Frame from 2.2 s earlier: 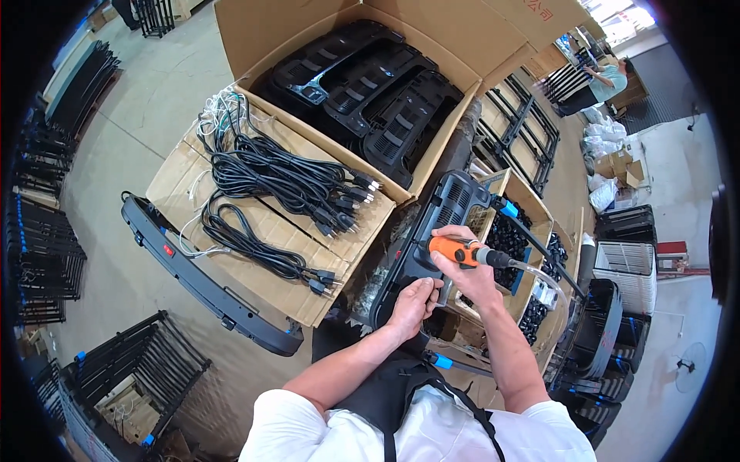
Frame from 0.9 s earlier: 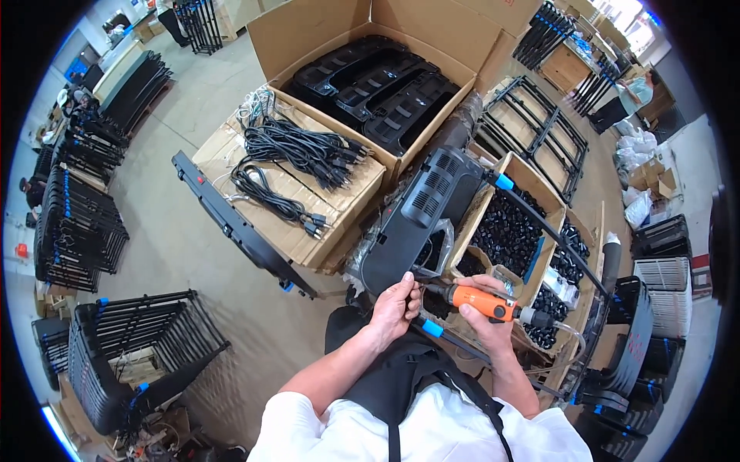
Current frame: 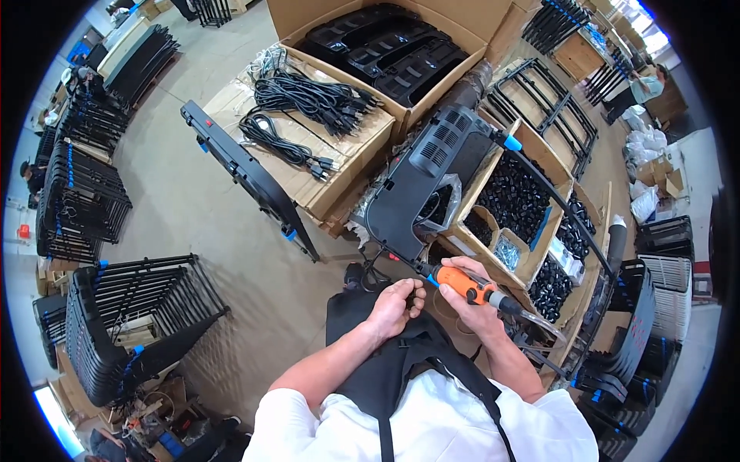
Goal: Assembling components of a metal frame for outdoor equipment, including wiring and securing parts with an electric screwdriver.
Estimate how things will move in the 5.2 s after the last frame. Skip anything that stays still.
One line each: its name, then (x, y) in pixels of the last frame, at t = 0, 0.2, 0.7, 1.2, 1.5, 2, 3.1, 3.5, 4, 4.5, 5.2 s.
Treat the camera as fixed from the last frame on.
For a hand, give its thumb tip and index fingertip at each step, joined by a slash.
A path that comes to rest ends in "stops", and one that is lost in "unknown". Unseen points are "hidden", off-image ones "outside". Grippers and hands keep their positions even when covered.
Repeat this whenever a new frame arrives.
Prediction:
orange electric screwdriver: (468, 286) (462, 280) (445, 283) (454, 277) (455, 279) (444, 271) (418, 249) (442, 234) (439, 221) (412, 200) (405, 197)
handful of small black screws: hidden hidden hidden hidden (393, 273) (393, 269) (385, 251) (381, 245) (387, 232) hidden hidden
left hand: (409, 277)/(422, 283) (404, 273)/(415, 278) (403, 238)/(404, 247) (388, 259)/(394, 266) (390, 252)/(398, 259) (390, 249)/(402, 253) (383, 249)/(392, 257) (379, 221)/(392, 225) (385, 209)/(397, 215) (391, 221)/(399, 229) (381, 214)/(391, 223)
right hand: (445, 289)/(453, 261) (436, 284)/(443, 257) (422, 283)/(423, 261) (426, 282)/(431, 254) (423, 284)/(432, 251) (415, 277)/(422, 246) (395, 257)/(396, 230) (413, 243)/(420, 208) (409, 226)/(418, 195) (389, 204)/(393, 182) (384, 206)/(386, 182)

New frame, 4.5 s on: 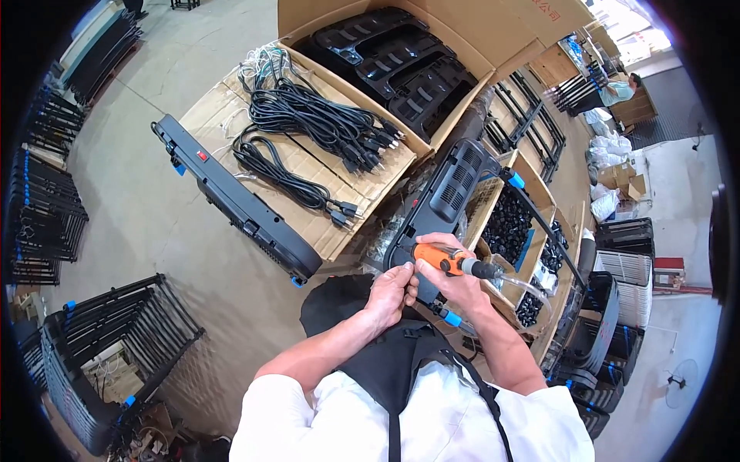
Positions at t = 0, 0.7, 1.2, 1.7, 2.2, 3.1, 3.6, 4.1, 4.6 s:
orange electric screwdriver: (446, 260) (439, 256) (517, 248) (551, 214) (549, 169) (528, 162) (527, 161) (544, 163) (534, 151)
handful of small black screws: hidden hidden (438, 245) (482, 215) (481, 211) (479, 205) (482, 196) (480, 179) (482, 178)
left hand: (408, 266)/(416, 274) (398, 259)/(408, 268) (436, 222)/(446, 226) (479, 195)/(488, 202) (488, 204)/(495, 209) (480, 188)/(485, 191) (481, 176)/(487, 182) (475, 160)/(482, 163) (476, 162)/(488, 167)
right hand: (422, 263)/(426, 239) (417, 264)/(419, 239) (490, 252)/(499, 222) (531, 213)/(536, 191) (532, 168)/(536, 154) (514, 168)/(515, 157) (513, 167)/(514, 155) (528, 163)/(528, 147) (518, 151)/(520, 136)

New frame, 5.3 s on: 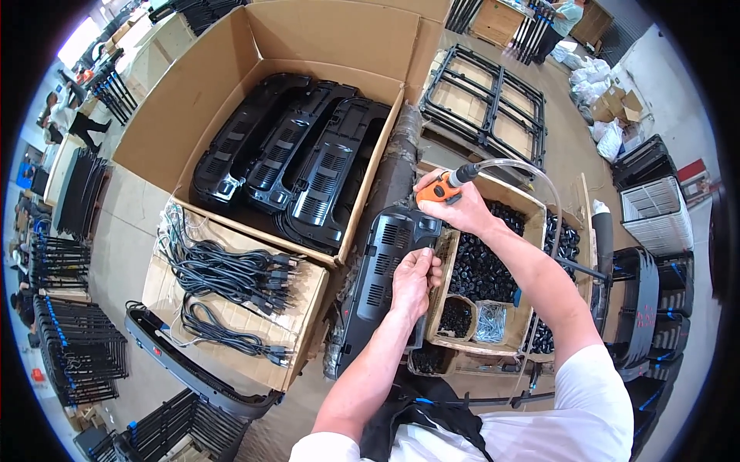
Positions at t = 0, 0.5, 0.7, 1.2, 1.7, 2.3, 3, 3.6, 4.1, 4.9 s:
orange electric screwdriver: (443, 187) (442, 187) (460, 203) (450, 217) (416, 203) (405, 203) (546, 356) (553, 400) (553, 386) (500, 271)
handful of small black screws: (418, 249) (410, 256) (407, 259) (400, 254) (411, 273) (420, 338) hidden hidden hidden hidden
left hand: (428, 250)/(432, 251) (410, 247)/(422, 251) (393, 239)/(407, 239) (384, 235)/(397, 233) (396, 256)/(413, 250) (412, 322)/(421, 319) (427, 349)/(435, 352) (460, 315)/(456, 316) (454, 240)/(450, 224) (447, 263)/(452, 264)
right hand: (423, 207)/(422, 191) (424, 207)/(422, 184) (432, 223)/(427, 191) (421, 241)/(415, 206) (389, 227)/(386, 199) (380, 231)/(377, 212) (517, 363)/(536, 335) (545, 399)/(559, 381) (542, 385)/(554, 366) (492, 272)/(501, 262)

